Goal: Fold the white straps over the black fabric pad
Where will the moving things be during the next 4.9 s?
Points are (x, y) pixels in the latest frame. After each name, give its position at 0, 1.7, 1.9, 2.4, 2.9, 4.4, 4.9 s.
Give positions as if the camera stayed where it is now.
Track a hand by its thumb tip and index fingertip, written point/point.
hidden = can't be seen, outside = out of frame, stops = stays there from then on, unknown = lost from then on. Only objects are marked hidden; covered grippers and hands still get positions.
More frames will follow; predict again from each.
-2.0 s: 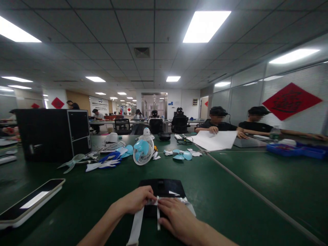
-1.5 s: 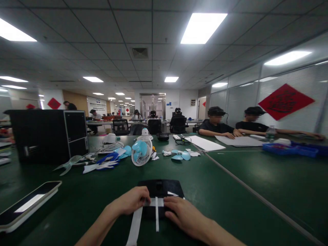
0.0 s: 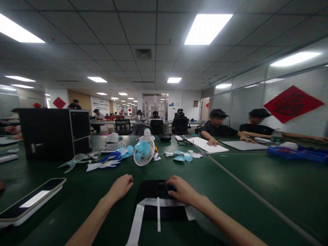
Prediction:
black pad: (160, 197) (241, 199) (244, 199) (244, 199) (244, 199) (237, 197) (237, 197)
white strap assembly: (160, 202) (160, 202) (160, 202) (235, 194) (234, 194) (197, 172) (197, 172)
left hand: (132, 183)/(133, 184) (128, 186)/(125, 180) stops
right hand: (170, 192)/(166, 185) (246, 186)/(251, 190) (255, 199)/(263, 210) (257, 213)/(259, 214) (257, 211)/(254, 210) (234, 179)/(235, 179) (249, 189)/(245, 189)

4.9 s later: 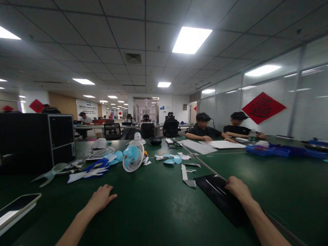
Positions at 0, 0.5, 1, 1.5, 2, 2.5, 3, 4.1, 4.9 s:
black pad: (220, 194) (197, 187) (157, 206) (156, 205) (149, 205) (149, 204) (149, 202) stops
white strap assembly: (184, 173) (184, 173) (184, 173) (184, 173) (184, 173) (185, 173) (191, 170) (153, 180) (151, 205)
left hand: (115, 195)/(113, 188) (115, 195)/(114, 188) (122, 193)/(120, 186) (140, 202)/(138, 186) (140, 203)/(137, 187) (138, 202)/(136, 187) (139, 200)/(136, 185) (127, 171)/(134, 177) (132, 210)/(130, 210)
right hand: (230, 186)/(227, 186) (200, 175)/(198, 172) (157, 194)/(154, 190) (174, 204)/(170, 187) (168, 188)/(167, 181) (184, 181)/(187, 177) (194, 178)/(192, 178) (169, 182)/(168, 185) (171, 201)/(171, 203)

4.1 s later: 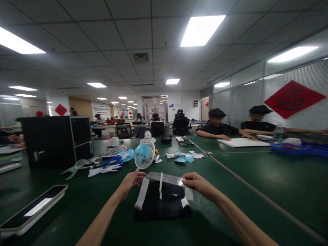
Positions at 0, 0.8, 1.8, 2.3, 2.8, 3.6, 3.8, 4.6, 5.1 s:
white strap assembly: (165, 178) (164, 202) stops
left hand: (140, 168)/(146, 175) (146, 206)/(144, 206) (145, 204)/(144, 204) (151, 204)/(163, 204) (150, 204)/(162, 205) stops
right hand: (182, 180)/(181, 184) (185, 201)/(185, 202) (185, 201)/(182, 200) (183, 201)/(181, 197) (165, 222)/(158, 216) (168, 229)/(161, 226) (169, 234)/(161, 233) (169, 233)/(163, 231) (168, 239)/(163, 243)

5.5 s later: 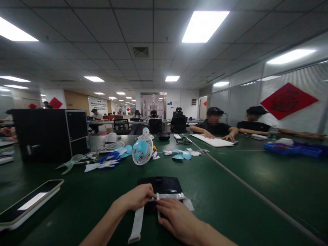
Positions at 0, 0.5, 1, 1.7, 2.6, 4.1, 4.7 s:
black pad: (161, 192) (161, 192) (162, 193) (160, 194) (167, 192) (264, 212) (264, 212)
white strap assembly: (161, 196) (162, 197) (163, 198) (165, 197) (165, 197) (241, 202) (241, 202)
left hand: (146, 200)/(157, 202) (145, 201)/(155, 202) (141, 200)/(147, 202) (131, 181)/(132, 181) (122, 181)/(123, 178) stops
right hand: (160, 223)/(153, 209) (171, 201)/(168, 204) (182, 200)/(177, 203) (176, 190)/(172, 183) (168, 180)/(167, 177) (279, 228)/(281, 231) (275, 227)/(268, 224)

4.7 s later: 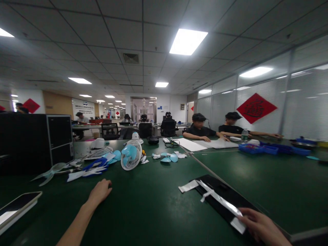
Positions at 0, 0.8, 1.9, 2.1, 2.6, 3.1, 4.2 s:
black pad: (224, 197) (224, 197) (214, 195) (215, 195) (192, 198) (162, 203) (148, 200)
white strap assembly: (214, 195) (188, 154) (185, 169) stops
left hand: (110, 188)/(111, 186) (111, 188)/(111, 186) (111, 188)/(111, 186) (111, 188)/(111, 186) (111, 188)/(112, 186) (114, 186)/(114, 184) (139, 199)/(137, 184)
right hand: (237, 212)/(234, 211) (198, 162)/(196, 161) (221, 186)/(221, 187) (223, 186)/(223, 188) unknown

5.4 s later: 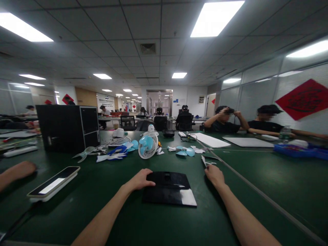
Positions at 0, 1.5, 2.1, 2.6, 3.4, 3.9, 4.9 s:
white strap assembly: (204, 162) (165, 162) (169, 179) (170, 189) stops
left hand: (155, 184)/(153, 172) (143, 156)/(149, 162) (152, 180)/(150, 182) (153, 192)/(148, 193) (151, 191)/(150, 193) (151, 191)/(158, 188) (157, 189)/(167, 191)
right hand: (207, 169)/(206, 171) (183, 169)/(183, 170) (187, 180)/(188, 181) (190, 188)/(189, 190) (189, 190)/(188, 191) (190, 192)/(188, 191) (175, 207)/(165, 206)

